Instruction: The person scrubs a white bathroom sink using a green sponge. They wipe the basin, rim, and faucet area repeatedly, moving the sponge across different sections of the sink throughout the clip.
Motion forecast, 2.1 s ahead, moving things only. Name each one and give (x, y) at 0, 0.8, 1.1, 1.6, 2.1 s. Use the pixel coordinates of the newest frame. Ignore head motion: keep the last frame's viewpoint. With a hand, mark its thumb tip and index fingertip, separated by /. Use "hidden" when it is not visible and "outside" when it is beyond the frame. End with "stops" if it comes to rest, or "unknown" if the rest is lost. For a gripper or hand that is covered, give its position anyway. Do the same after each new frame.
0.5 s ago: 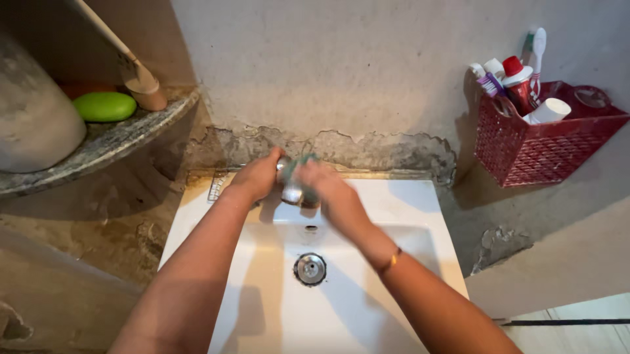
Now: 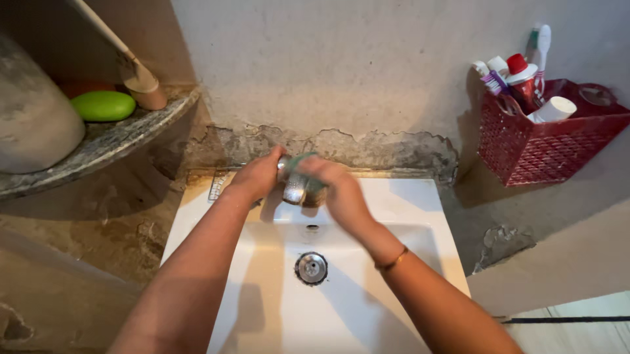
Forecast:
green sponge: (304, 171) (320, 184) (322, 208) (385, 185) (408, 189)
chrome faucet: (294, 186) (298, 180) (298, 180) (303, 179) (312, 182)
left hand: (284, 166)/(283, 154) (292, 166)/(281, 154) (292, 166)/(281, 153) (294, 166)/(281, 153) (293, 177)/(273, 157)
right hand: (331, 192)/(310, 178) (325, 210)/(310, 192) (326, 218)/(310, 201) (379, 203)/(365, 193) (397, 206)/(383, 191)

